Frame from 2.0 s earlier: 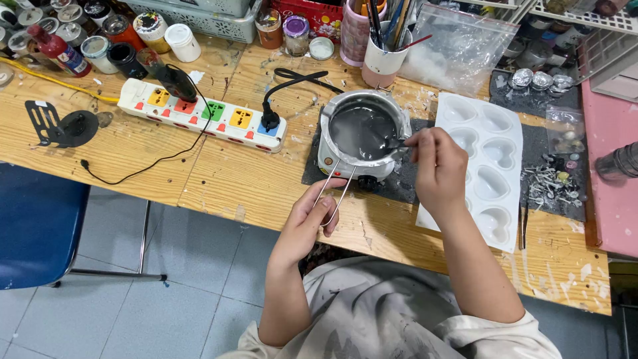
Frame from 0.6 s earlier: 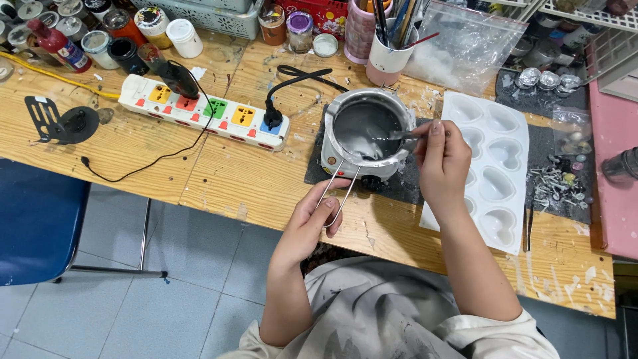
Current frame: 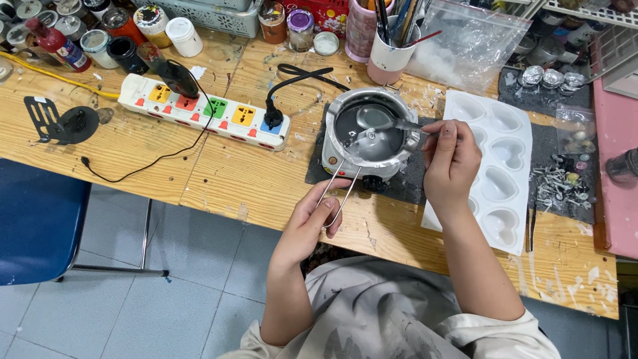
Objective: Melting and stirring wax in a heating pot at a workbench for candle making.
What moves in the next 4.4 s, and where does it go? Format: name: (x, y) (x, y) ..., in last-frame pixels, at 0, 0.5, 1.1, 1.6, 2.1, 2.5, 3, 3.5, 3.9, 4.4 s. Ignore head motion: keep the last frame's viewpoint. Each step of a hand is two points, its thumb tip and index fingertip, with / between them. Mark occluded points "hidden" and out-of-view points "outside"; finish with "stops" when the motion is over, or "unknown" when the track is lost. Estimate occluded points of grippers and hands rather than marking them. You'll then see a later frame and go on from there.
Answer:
metal spoon: (404, 124) (409, 140) (411, 137) (399, 141) (398, 142) (392, 149) (387, 151) (391, 147) (389, 147) (383, 157)
white wax lump: (367, 140) (360, 137) (352, 134) (352, 135) (355, 136) (352, 138) (350, 136) (364, 123) (374, 115) (387, 127)
left hand: (333, 201)/(348, 183) (334, 200)/(349, 182) (334, 199)/(349, 180) (335, 199)/(349, 180) (335, 200)/(349, 180) (285, 181)/(349, 185) (302, 179)/(338, 200) (309, 210)/(320, 239) (370, 211)/(387, 213) (359, 181)/(369, 193)
right hand: (447, 125)/(429, 132) (422, 134)/(416, 142) (459, 127)/(437, 137) (438, 137)/(419, 145) (437, 147)/(417, 155) (423, 159)/(409, 163) (418, 148)/(400, 158) (423, 163)/(408, 161) (396, 171)/(390, 171) (370, 183)/(372, 166)

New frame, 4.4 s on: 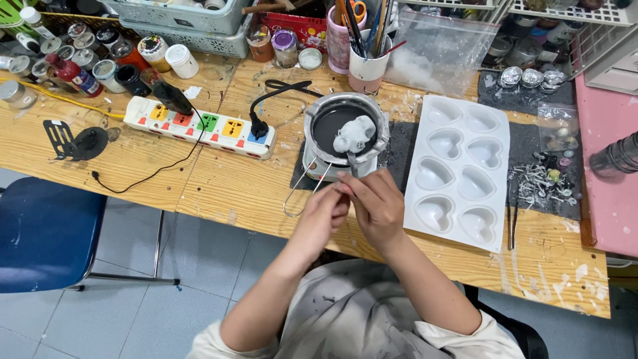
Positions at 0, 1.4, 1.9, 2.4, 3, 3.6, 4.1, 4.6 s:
metal tweezers: (511, 222) (511, 222) (531, 211) (595, 202) (467, 156) (401, 123) (397, 118) (491, 130)
white wax lump: (354, 135) (347, 118) (352, 122) (354, 124) (346, 125) stops
left hand: (338, 187)/(349, 198) (339, 168)/(345, 184) (349, 173)/(356, 187) (349, 177)/(356, 190) (347, 177)/(355, 192) (346, 175)/(354, 190) stops
right hand: (344, 187)/(342, 172) (518, 205)/(531, 202) (529, 221)/(539, 227) (577, 195)/(585, 202) (478, 160)/(488, 156) (401, 124)/(410, 121) (398, 115)/(407, 117) (492, 133)/(504, 135)

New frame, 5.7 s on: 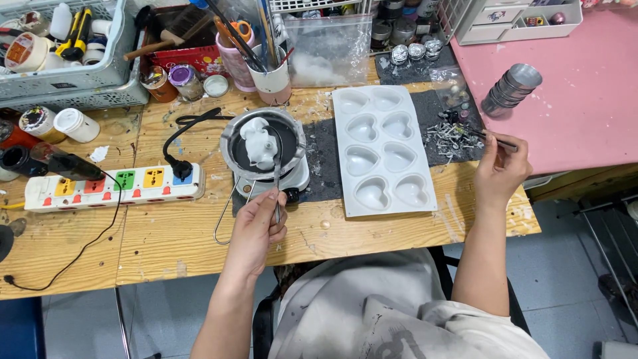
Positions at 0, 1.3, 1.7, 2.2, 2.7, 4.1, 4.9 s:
metal tweezers: (494, 141) (314, 156) (303, 158) (315, 128) (327, 124) (417, 155) (305, 149)
right hand: (492, 136)/(498, 137) (314, 160)/(320, 152) (297, 158)/(302, 154) (322, 120)/(326, 119) (338, 116)/(340, 114) (424, 155)/(433, 152) (305, 149)/(310, 143)

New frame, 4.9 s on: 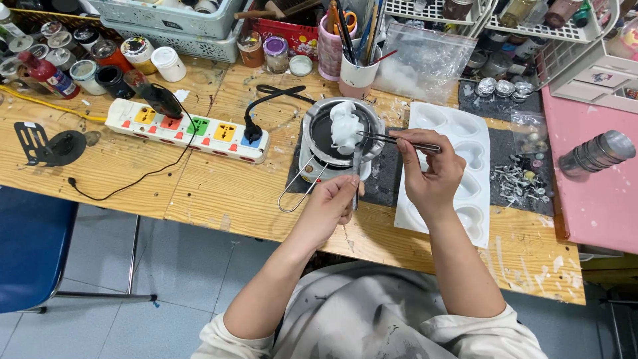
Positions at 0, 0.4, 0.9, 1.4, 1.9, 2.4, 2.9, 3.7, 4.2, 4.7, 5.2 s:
metal spoon: (357, 164) (357, 160) (361, 159) (360, 153) (356, 145) (346, 149) (330, 147) (336, 142) (341, 143) (335, 151) (339, 152)
metal tweezers: (402, 142) (404, 127) (414, 117) (415, 107) (408, 106) (435, 110) (480, 129) (589, 169) (586, 215) (517, 219) (508, 224)
white wax lump: (346, 127) (346, 124) (354, 125) (353, 115) hidden hidden hidden hidden hidden hidden hidden
left hand: (354, 181)/(360, 196) (354, 178)/(359, 193) (355, 172)/(361, 190) (353, 169)/(360, 186) (352, 166)/(360, 181) (348, 174)/(354, 191) (333, 173)/(326, 183) (335, 170)/(325, 180) (337, 173)/(328, 185) (336, 177)/(328, 188) (343, 178)/(344, 194)
right hand: (402, 141)/(410, 137) (417, 121)/(419, 120) (425, 112)/(429, 113) (420, 105)/(427, 104) (414, 102)/(421, 101) (442, 105)/(451, 104) (492, 123)/(498, 126) (588, 162)/(595, 166) (565, 206)/(574, 203) (525, 242)/(513, 226) (363, 205)/(360, 175)

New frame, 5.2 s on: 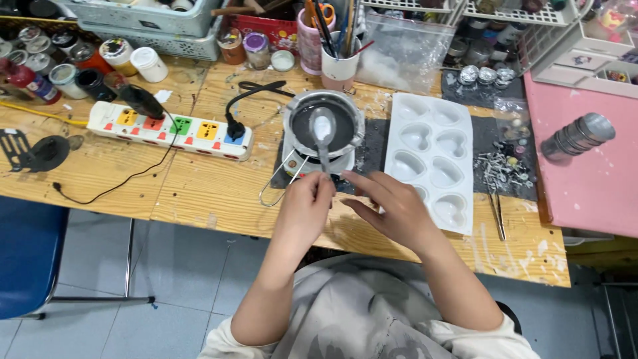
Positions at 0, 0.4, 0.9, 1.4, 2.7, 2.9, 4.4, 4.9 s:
metal spoon: (323, 151) (327, 158) (366, 127) (391, 113) (356, 125) (349, 119) (343, 104) (361, 134)
left hand: (327, 176)/(329, 192) (326, 174)/(334, 185) (279, 183)/(262, 174) (283, 194)/(292, 202) (323, 201)/(332, 199) (325, 201)/(333, 199) (293, 183)/(311, 202) (302, 186)/(321, 202)
right hand: (349, 202)/(343, 172) (335, 185)/(329, 170) (384, 126)/(381, 121) (408, 116)/(404, 110) (375, 127)/(374, 124) (359, 123)/(362, 122) (369, 106)/(360, 100) (372, 133)/(373, 126)

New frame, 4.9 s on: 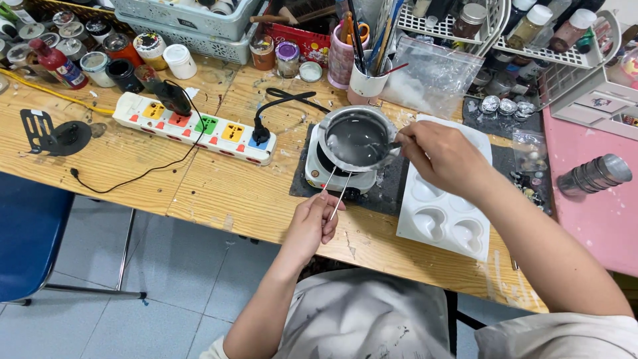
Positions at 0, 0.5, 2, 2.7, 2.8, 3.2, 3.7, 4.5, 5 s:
metal spoon: (393, 147) (385, 122) (384, 124) (344, 113) (340, 117) (342, 146) (377, 122) (387, 136) (380, 157)
left hand: (325, 193)/(341, 210) (329, 194)/(351, 200) (320, 186)/(314, 171) (327, 189)/(320, 160) (326, 191)/(320, 161) (321, 189)/(318, 159) (326, 188)/(319, 161) (331, 188)/(321, 163) (336, 191)/(325, 167)
right hand: (404, 147)/(406, 140) (390, 111)/(397, 112) (391, 110)/(395, 109) (342, 102)/(353, 99) (342, 110)/(348, 105) (375, 157)/(351, 156) (413, 131)/(407, 124) (411, 141)/(415, 134) (388, 152)/(387, 149)

